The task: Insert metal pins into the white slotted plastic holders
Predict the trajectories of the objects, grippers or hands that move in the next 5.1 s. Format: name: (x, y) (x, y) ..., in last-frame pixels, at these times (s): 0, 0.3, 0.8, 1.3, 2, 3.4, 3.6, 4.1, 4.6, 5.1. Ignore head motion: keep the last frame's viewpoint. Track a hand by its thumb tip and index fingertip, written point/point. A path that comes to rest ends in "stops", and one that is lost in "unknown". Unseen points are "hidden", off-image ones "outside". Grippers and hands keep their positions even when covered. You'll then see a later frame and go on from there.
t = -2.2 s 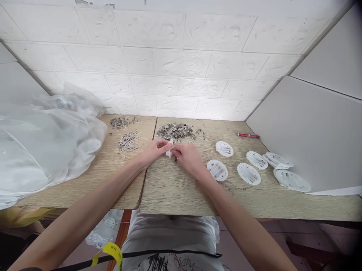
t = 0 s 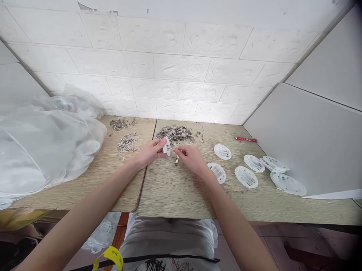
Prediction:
right hand: (177, 150)/(172, 153) (176, 150)/(172, 153) (176, 150)/(173, 155) (176, 151)/(177, 161) (174, 151)/(174, 159) (176, 149)/(175, 156) (177, 150)/(177, 157) (176, 151)/(177, 160) (174, 149)/(173, 152) (177, 145)/(176, 153)

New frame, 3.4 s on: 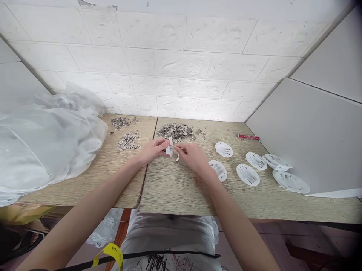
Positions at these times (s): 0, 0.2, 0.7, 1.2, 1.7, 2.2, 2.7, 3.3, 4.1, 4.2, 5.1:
white slotted plastic holder: (170, 147) (170, 146) (170, 146) (170, 143) (170, 143) (171, 142) (164, 141) (165, 144) (168, 147) (168, 148) (170, 162)
left hand: (171, 140)/(172, 146) (170, 139)/(171, 146) (170, 139)/(172, 146) (167, 136)/(172, 142) (168, 137)/(173, 141) (169, 140)/(173, 140) (164, 139)/(166, 137) (170, 141)/(168, 142) (169, 143)/(168, 142) (169, 144)/(169, 144) (173, 155)/(169, 157)
right hand: (177, 147)/(176, 154) (178, 147)/(178, 155) (177, 149)/(178, 158) (175, 147)/(174, 149) (178, 143)/(177, 151) (181, 141)/(177, 145) (176, 148)/(184, 159) (173, 144)/(173, 142) (173, 145)/(173, 143) (173, 145)/(172, 142) (175, 156)/(178, 159)

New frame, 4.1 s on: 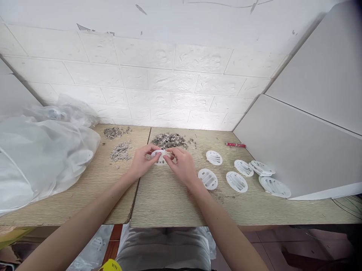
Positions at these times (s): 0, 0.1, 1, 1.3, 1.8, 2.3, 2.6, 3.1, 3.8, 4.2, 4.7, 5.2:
white slotted plastic holder: (161, 157) (161, 158) (163, 171) (161, 167) (161, 178) (162, 176) (162, 175) (161, 178) (160, 163) (159, 160) (155, 154) (159, 157)
thin wooden stick: (171, 154) (170, 152) (171, 158) (168, 158) (167, 163) (168, 162) (168, 163) (167, 164) (170, 156) (169, 152) stops
left hand: (161, 153)/(161, 152) (161, 154)/(161, 154) (166, 164)/(162, 167) (163, 161)/(162, 161) (165, 170)/(163, 173) (164, 171)/(166, 170) (165, 171)/(164, 171) (163, 171)/(161, 170) (165, 157)/(164, 158) (162, 152)/(166, 155) (159, 148)/(161, 155) (164, 150)/(165, 156)
right hand: (165, 155)/(165, 153) (165, 155)/(165, 151) (168, 165)/(171, 169) (166, 160)/(168, 164) (167, 171)/(173, 172) (168, 171)/(169, 171) (168, 171)/(172, 170) (167, 171)/(173, 168) (163, 157)/(163, 157) (164, 153)/(164, 153) (162, 152)/(161, 152) (163, 150)/(162, 148)

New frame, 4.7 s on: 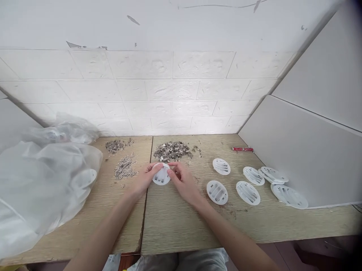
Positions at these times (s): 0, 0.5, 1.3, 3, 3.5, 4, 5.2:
white slotted plastic holder: (161, 174) (166, 176) (168, 175) (252, 195) stops
white slotted plastic holder: (217, 192) (217, 192) (217, 192) (217, 192) (217, 192) (217, 192) (195, 195)
thin wooden stick: (174, 169) (173, 165) (181, 173) (208, 230) (211, 241) hidden (196, 156)
left hand: (164, 164)/(167, 170) (170, 166)/(171, 171) (164, 168)/(164, 162) outside outside unknown
right hand: (168, 170)/(166, 168) (169, 166)/(168, 162) (176, 174)/(174, 171) (211, 207)/(199, 216) (223, 227)/(204, 242) (207, 212)/(193, 227) (194, 158)/(192, 159)

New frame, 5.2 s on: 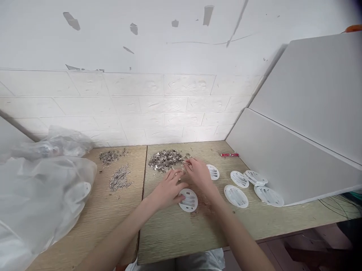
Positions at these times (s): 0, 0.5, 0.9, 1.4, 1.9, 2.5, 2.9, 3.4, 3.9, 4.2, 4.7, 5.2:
white slotted plastic holder: (188, 200) (180, 177) (172, 168) (173, 166) (174, 166) (174, 167) (174, 167) (176, 168) (176, 169) (176, 168) (172, 176) (171, 177)
thin wooden stick: (187, 163) (186, 162) (189, 159) (189, 161) (190, 160) (187, 161) (185, 163) (186, 163) (185, 164) (184, 164) (179, 167) (180, 168)
left hand: (183, 196)/(188, 187) (177, 174)/(175, 176) (169, 165)/(168, 167) (170, 167)/(171, 163) (171, 169)/(171, 164) (172, 169)/(172, 165) (172, 169)/(172, 166) (174, 171)/(173, 167) (175, 173)/(174, 168) (175, 172)/(172, 163) (172, 169)/(173, 168) (173, 170)/(173, 170)
right hand: (185, 165)/(184, 166) (184, 163)/(182, 164) (186, 161)/(183, 161) (182, 161)/(181, 160) (183, 159)/(181, 160) (180, 162)/(178, 161) (181, 163)/(177, 161) (181, 163)/(180, 163) (180, 164)/(179, 165) (179, 164)/(179, 164) (173, 168)/(173, 170) (173, 168)/(173, 170)

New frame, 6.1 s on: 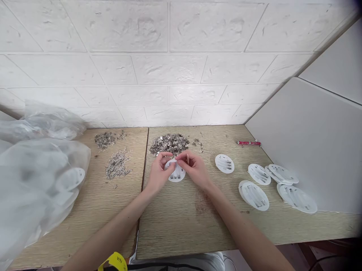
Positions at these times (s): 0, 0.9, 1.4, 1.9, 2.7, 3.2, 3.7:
white slotted plastic holder: (175, 170) (175, 160) (174, 159) (171, 159) stops
thin wooden stick: (187, 158) (194, 153) (196, 152) (180, 158) (180, 162) stops
left hand: (178, 163)/(173, 155) (170, 156)/(176, 155) (169, 154)/(175, 154) (169, 155)/(173, 151) (171, 156)/(174, 152) (171, 155)/(175, 154) (166, 151)/(174, 155)
right hand: (177, 159)/(177, 161) (190, 148)/(185, 153) (190, 148)/(185, 152) (181, 156)/(176, 161) (176, 161)/(175, 169) (177, 162)/(177, 170) (179, 163)/(179, 171)

